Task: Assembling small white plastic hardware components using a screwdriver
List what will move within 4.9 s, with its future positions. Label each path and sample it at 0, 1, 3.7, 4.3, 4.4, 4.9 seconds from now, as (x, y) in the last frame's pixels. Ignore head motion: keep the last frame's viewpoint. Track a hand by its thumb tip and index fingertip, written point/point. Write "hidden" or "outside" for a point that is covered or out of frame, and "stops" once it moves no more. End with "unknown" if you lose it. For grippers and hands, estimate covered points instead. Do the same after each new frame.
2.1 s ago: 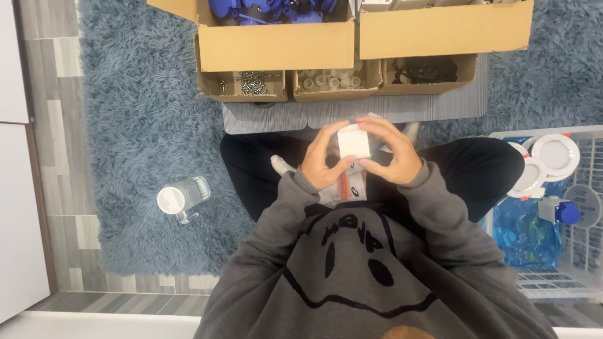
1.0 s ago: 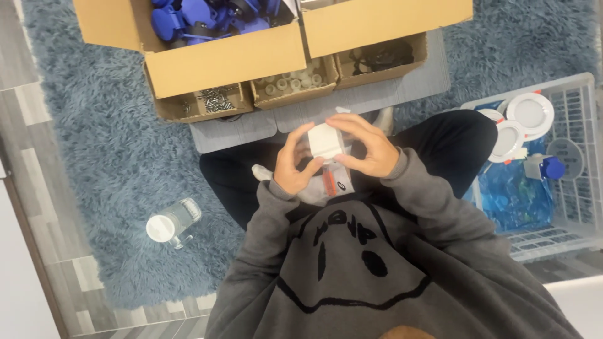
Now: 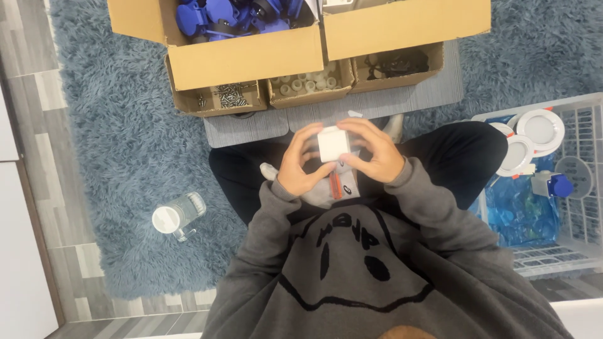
white socket box with blue cap: (552, 185) (552, 185) (552, 185) (573, 223) (566, 214) (548, 196)
left hand: (336, 164)/(322, 127) (334, 168)/(320, 133) (323, 169)/(315, 151) (334, 164)/(329, 149) (334, 165)/(328, 152) (328, 169)/(323, 155)
right hand: (341, 156)/(339, 124) (340, 159)/(339, 124) (573, 152)/(580, 157) (555, 206)/(571, 211) (544, 201)/(572, 203) (532, 192)/(577, 187)

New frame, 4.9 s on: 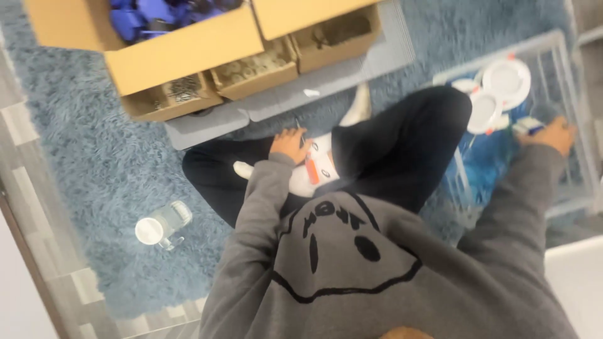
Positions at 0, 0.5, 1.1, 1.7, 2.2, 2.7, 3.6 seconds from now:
white socket box with blue cap: (530, 127) (374, 57) (295, 79) stops
left hand: (310, 141)/(304, 129) (307, 104)/(303, 87) (289, 84)/(292, 69) (300, 80)/(292, 77) (297, 79)/(288, 69) (291, 83)/(290, 68) (300, 75)/(298, 61)
right hand: (518, 131)/(560, 117) (366, 76)/(385, 39) (301, 94)/(299, 63) (302, 95)/(301, 62) (303, 94)/(300, 61) stops

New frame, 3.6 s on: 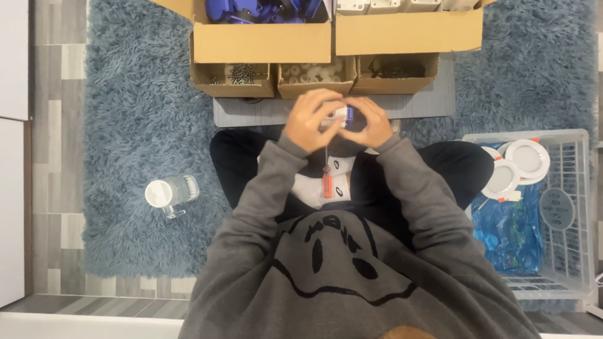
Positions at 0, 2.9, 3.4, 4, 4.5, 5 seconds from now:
white socket box with blue cap: (340, 117) (328, 114) stops
orange-handled screwdriver: (328, 170) (328, 170) (328, 170) (328, 170) (323, 170) (339, 162)

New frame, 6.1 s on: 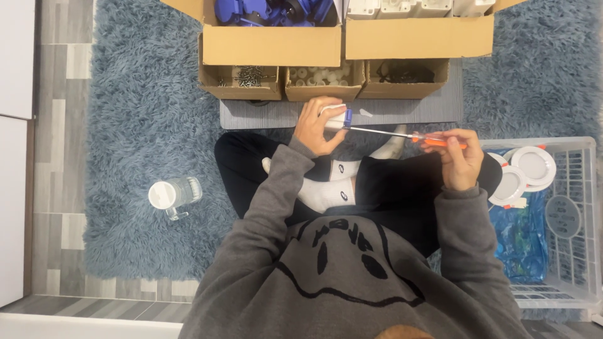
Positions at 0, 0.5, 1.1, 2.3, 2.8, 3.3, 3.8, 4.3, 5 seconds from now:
right hand: (456, 139)/(449, 132) (458, 135)/(452, 129) (456, 134)/(449, 129) (438, 136)/(435, 130) (443, 131)/(429, 126) (431, 140)/(436, 124) (433, 139)/(437, 128) (432, 137)/(435, 128) (433, 142)/(438, 127)

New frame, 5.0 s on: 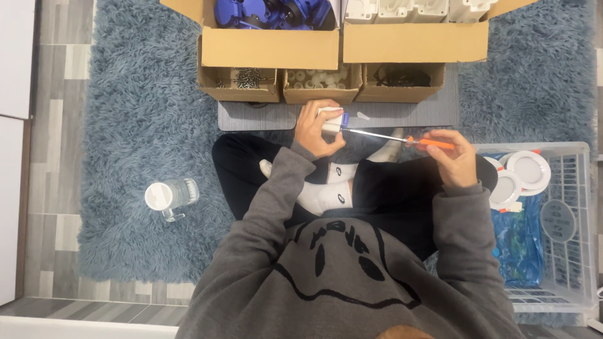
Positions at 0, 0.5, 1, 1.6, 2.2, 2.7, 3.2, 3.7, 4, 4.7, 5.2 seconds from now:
right hand: (429, 147)/(434, 132) (432, 142)/(432, 130) (432, 140)/(430, 132) (435, 138)/(430, 134) (435, 138)/(431, 132) (437, 135)/(429, 132) (433, 140)/(428, 132) (428, 144)/(429, 134) (431, 139)/(428, 134) (432, 142)/(426, 137) (436, 144)/(430, 138)

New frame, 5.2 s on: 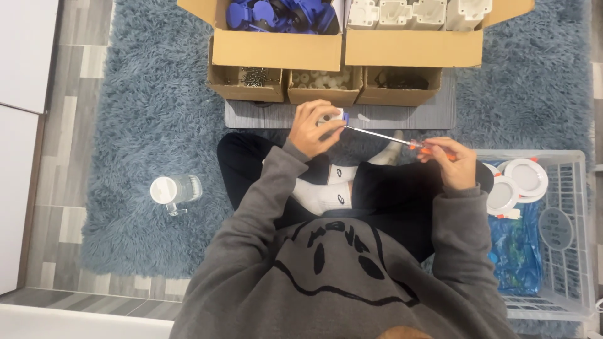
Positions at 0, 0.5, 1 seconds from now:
small metal screw: (344, 126) (269, 79) hidden
left hand: (343, 127)/(344, 122) (269, 78)/(265, 83) (343, 133)/(339, 108)

